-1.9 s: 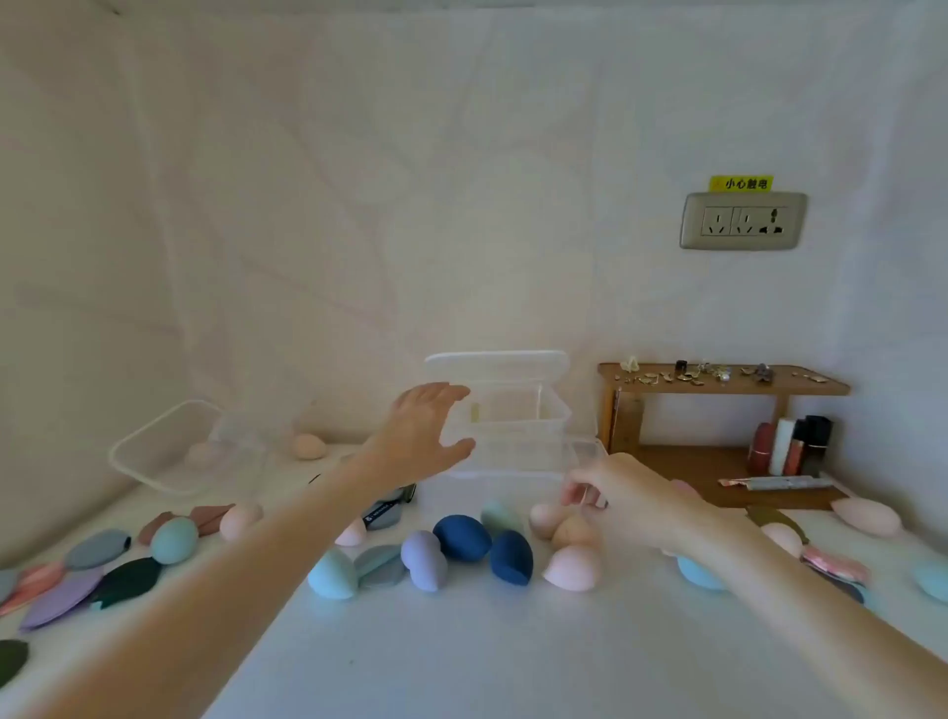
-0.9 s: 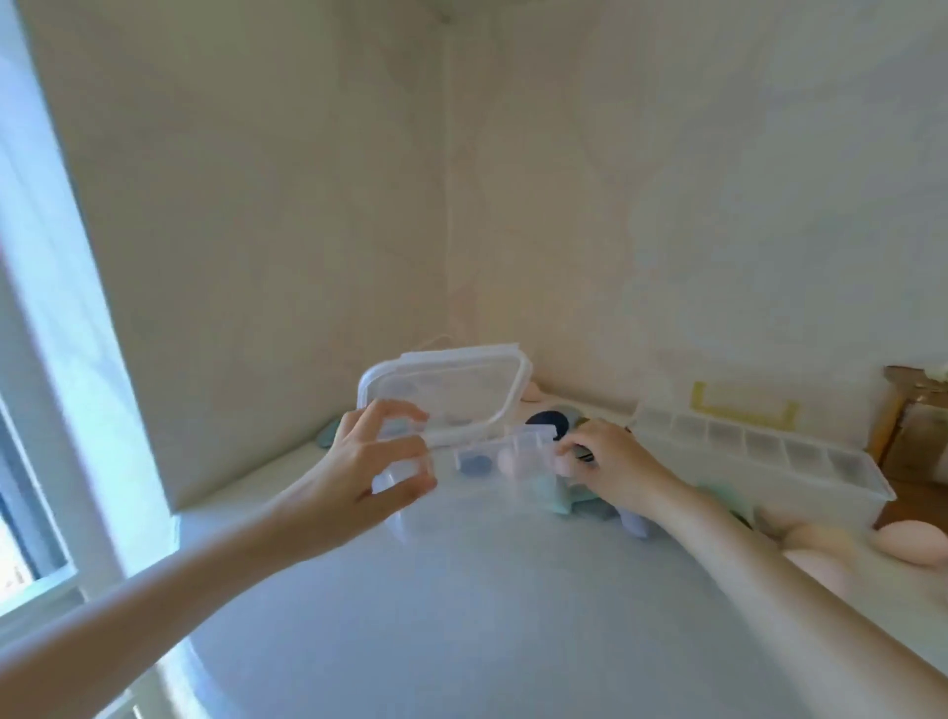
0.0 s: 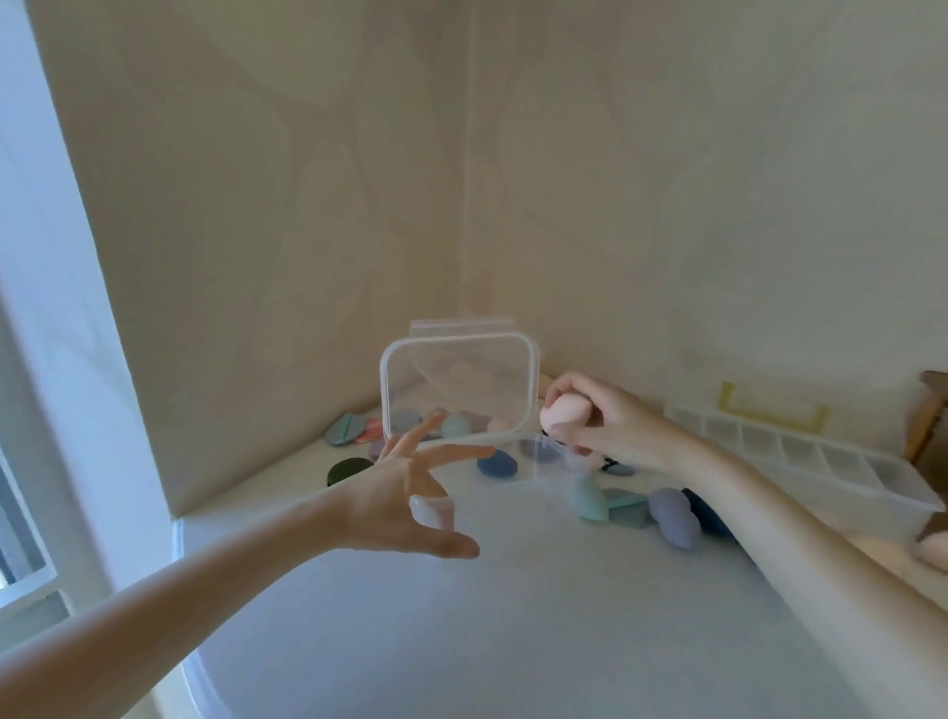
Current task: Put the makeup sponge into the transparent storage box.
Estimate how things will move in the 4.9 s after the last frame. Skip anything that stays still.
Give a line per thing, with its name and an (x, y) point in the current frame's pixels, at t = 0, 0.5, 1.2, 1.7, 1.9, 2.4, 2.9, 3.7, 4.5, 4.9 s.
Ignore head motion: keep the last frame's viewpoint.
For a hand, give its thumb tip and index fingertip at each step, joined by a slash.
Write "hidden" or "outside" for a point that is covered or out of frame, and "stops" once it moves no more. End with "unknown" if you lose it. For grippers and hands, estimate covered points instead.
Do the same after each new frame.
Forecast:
transparent storage box with hinged lid: (477, 463) (479, 474) (499, 478) (502, 498) stops
light pink makeup sponge: (566, 417) (525, 455) (446, 485) (446, 483) (446, 484) (448, 493) (446, 496) hidden hidden hidden
light pink makeup sponge: (585, 460) (585, 460) (585, 460) (585, 460) (566, 465) (510, 483) (487, 486) (485, 486) (522, 495) (538, 497)
mint blue makeup sponge: (590, 500) (590, 500) (590, 500) (590, 500) (590, 500) hidden hidden (589, 499) (568, 508) (577, 499)
left hand: (474, 571)/(453, 567) (428, 462)/(442, 406) (461, 484)/(471, 459) (466, 484)/(465, 453) (466, 481)/(462, 452) (470, 485)/(460, 459) (467, 478)/(459, 454) (490, 491)/(495, 444) (529, 504)/(535, 459) (548, 505)/(553, 460)
right hand: (547, 428)/(550, 413) (504, 473)/(504, 458) (455, 489)/(461, 494) (605, 437)/(597, 452) (579, 453)/(572, 472) (506, 483)/(490, 479) (486, 484)/(499, 485) (588, 480)/(595, 479) (544, 478)/(569, 464) (582, 481)/(571, 470)

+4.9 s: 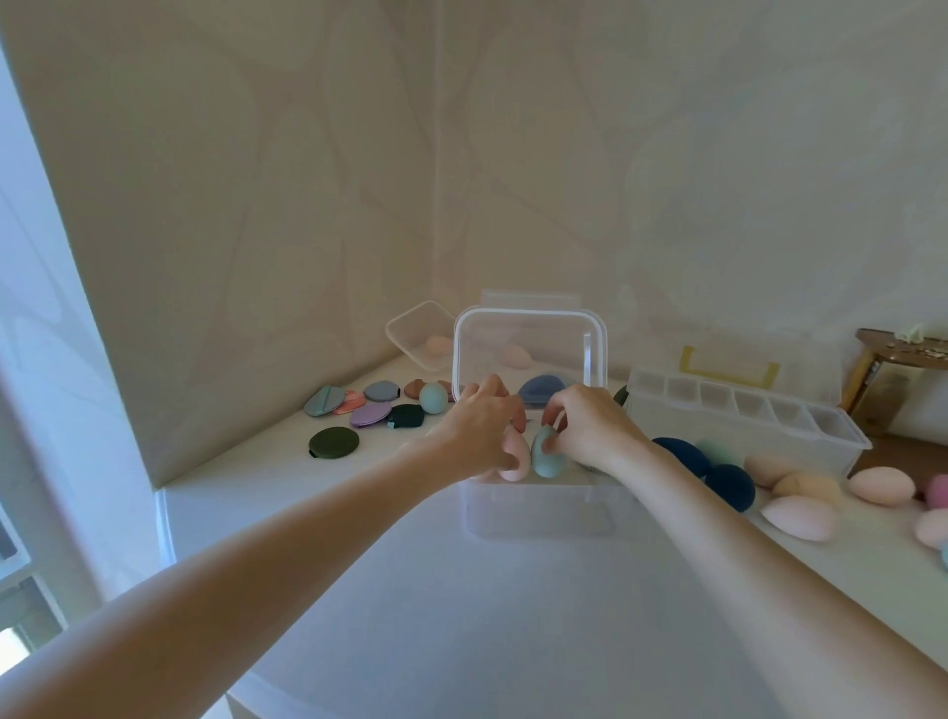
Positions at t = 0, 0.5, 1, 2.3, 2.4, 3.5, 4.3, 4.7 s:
transparent storage box with hinged lid: (535, 439) (535, 439) (535, 439) (535, 439) (535, 439) (543, 440) (554, 442) (591, 439)
mint blue makeup sponge: (548, 452) (549, 458) (553, 460) (553, 459) (553, 459) (572, 457) hidden hidden
lavender makeup sponge: (637, 459) (642, 454) (646, 450) (587, 452) (586, 451) (593, 458) hidden hidden
navy blue makeup sponge: (680, 458) (680, 458) (680, 458) (680, 458) (680, 458) (671, 415) (524, 476) (538, 470)
left hand: (521, 458)/(525, 418) (535, 456)/(538, 408) (556, 449)/(554, 426) (552, 444)/(562, 421) (553, 443)/(565, 418) (587, 468)/(586, 452) (500, 430)/(513, 426) (545, 438)/(543, 422)
right hand: (552, 436)/(542, 427) (549, 443)/(556, 432) (644, 431)/(627, 425) (586, 434)/(601, 454) (586, 443)/(592, 437) (676, 425)/(666, 394) (519, 468)/(495, 454) (527, 471)/(544, 445)

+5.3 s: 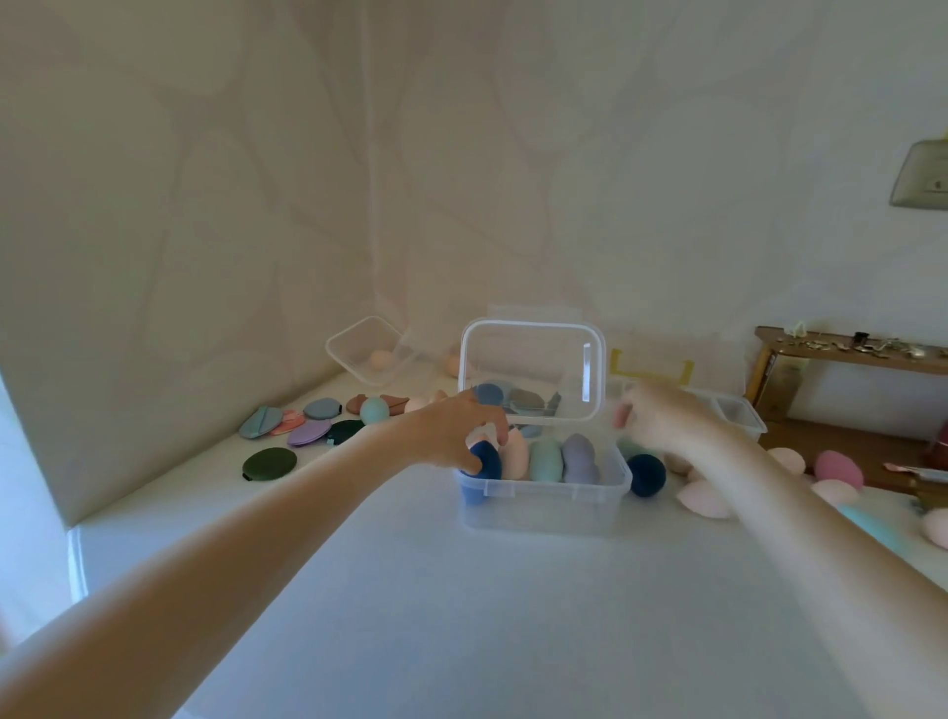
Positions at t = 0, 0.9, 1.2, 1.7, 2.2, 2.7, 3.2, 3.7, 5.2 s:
dark navy makeup sponge: (644, 474) (530, 462) (534, 474) (531, 471) (532, 471) (530, 468) hidden hidden (528, 485)
pale green makeup sponge: (631, 448) (631, 448) (631, 448) (631, 448) (631, 375) (564, 474) (566, 478) (569, 478) (560, 479)
pale pink teardrop makeup sponge: (707, 500) (707, 500) (707, 500) (707, 500) (707, 500) (704, 499) (702, 498) (700, 498) (591, 484)
left hand: (480, 459)/(505, 437) (498, 455)/(503, 440) (518, 463)/(520, 424) (514, 459)/(535, 445) (519, 458)/(534, 443) (518, 456)/(528, 440) (569, 467)/(561, 442) (566, 465)/(569, 451) (561, 468)/(557, 459)
right hand: (639, 421)/(621, 427) (524, 443)/(529, 438) (525, 464)/(525, 464) (640, 407)/(623, 408) (618, 394)/(631, 348) (574, 468)/(561, 450) (582, 475)/(578, 465) (718, 516)/(695, 490) (584, 456)/(584, 459)

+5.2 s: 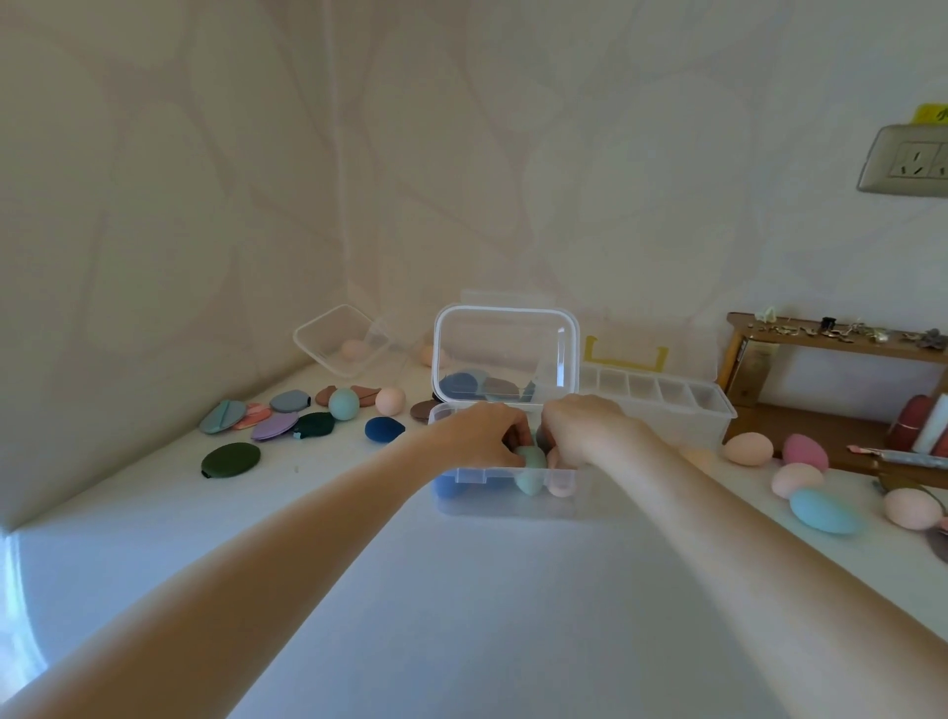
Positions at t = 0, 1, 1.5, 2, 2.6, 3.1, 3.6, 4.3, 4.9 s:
navy blue makeup sponge: (449, 480) (449, 480) (449, 480) (449, 480) (449, 480) (449, 480) (449, 480) (438, 448) (437, 449)
dark navy makeup sponge: (496, 477) (493, 476) (490, 458) (494, 458) (492, 465) (492, 465) (492, 465) (492, 465) (494, 451)
peach makeup sponge: (696, 458) (696, 458) (696, 458) (696, 458) (696, 458) (620, 414) (476, 409) (458, 457) (454, 475)
left hand: (530, 458)/(528, 449) (535, 461)/(523, 459) (508, 452)/(509, 442) (514, 455)/(510, 440) (558, 451)/(558, 437) (529, 439)/(514, 420) (474, 451)/(469, 425) (451, 426)/(440, 434) (454, 431)/(450, 426)
right hand: (555, 446)/(554, 449) (559, 472)/(551, 462) (527, 470)/(528, 445) (536, 470)/(530, 445) (657, 422)/(650, 424) (608, 418)/(608, 392) (470, 376)/(454, 402) (442, 451)/(456, 448) (450, 472)/(444, 454)

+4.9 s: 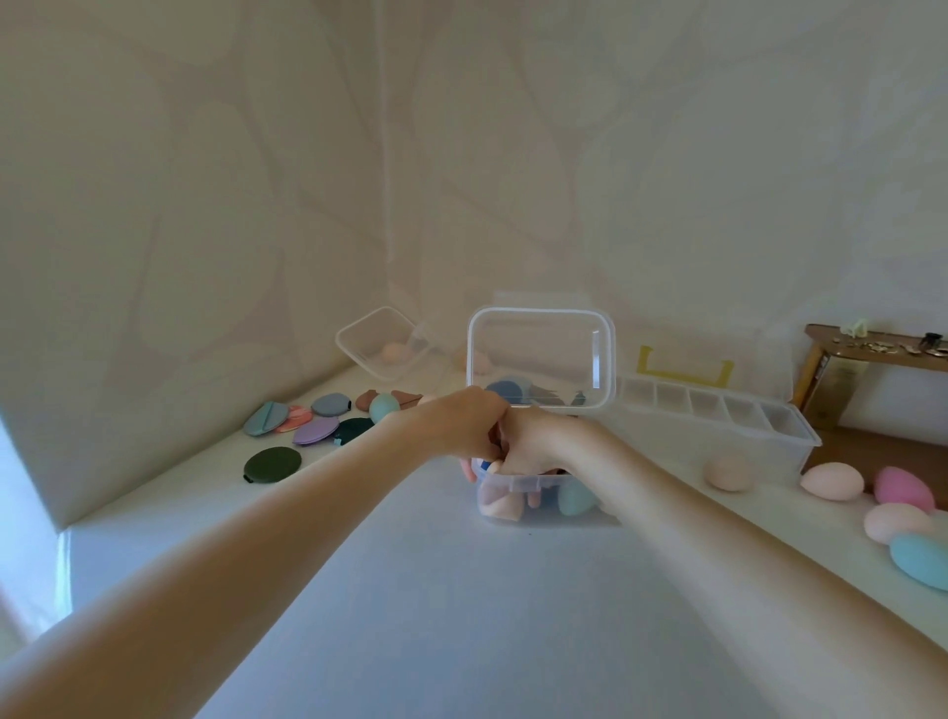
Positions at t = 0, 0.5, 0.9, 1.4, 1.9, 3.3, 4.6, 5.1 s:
navy blue makeup sponge: (483, 465) (519, 459) stops
dark navy makeup sponge: (548, 474) (550, 461) (550, 459) (534, 455) (537, 457) hidden (564, 461) (564, 461)
pale green makeup sponge: (576, 494) (576, 494) (576, 494) (576, 494) (576, 494) (576, 494) (576, 494) (606, 495)
beige pink makeup sponge: (729, 471) hidden hidden hidden hidden (564, 456) (564, 498) (563, 501)
left hand: (500, 446)/(496, 439) (500, 431)/(517, 429) (537, 459)/(524, 444) (530, 456)/(513, 447) (546, 463)/(530, 434) (568, 464)/(557, 439) (578, 479)/(584, 422) (573, 480)/(581, 460)
right hand: (496, 491)/(489, 470) (539, 451)/(550, 433) (550, 478)/(555, 445) (542, 457)/(526, 453) (551, 469)/(552, 438) (560, 438)/(540, 440) (588, 439)/(576, 440) (606, 484)/(604, 472)

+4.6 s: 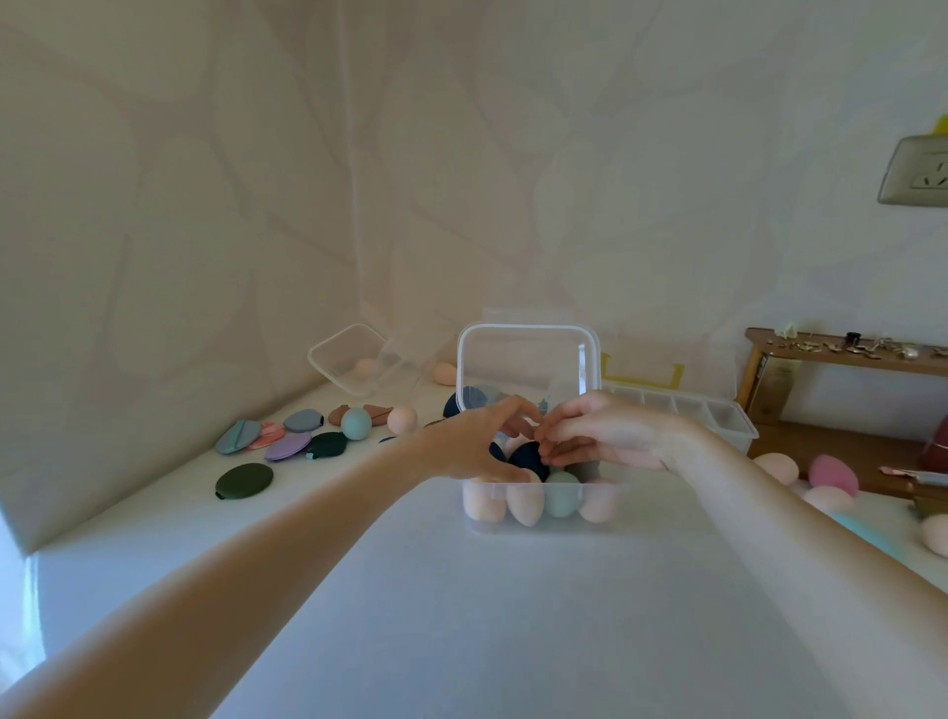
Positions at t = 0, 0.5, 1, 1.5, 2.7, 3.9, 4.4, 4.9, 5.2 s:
pale green makeup sponge: (560, 494) (562, 489) (560, 486) (558, 489) (566, 480) (560, 473) stops
small blue makeup sponge: hidden hidden hidden hidden hidden (523, 400) (559, 491) (556, 504) (556, 504)
left hand: (536, 477)/(542, 425) (533, 480)/(541, 460) (536, 488)/(546, 475) (527, 487)/(559, 489) (529, 457)/(558, 456) (461, 408)/(479, 413) (534, 481)/(536, 479) (533, 480)/(536, 476) (506, 442)/(519, 440)
right hand: (546, 440)/(534, 441) (564, 482)/(563, 471) (560, 487)/(569, 472) (575, 472)/(580, 471) (580, 439)/(567, 452) (520, 414)/(518, 407) (555, 502)/(545, 490) (562, 472)/(561, 465) (537, 442)/(537, 445)

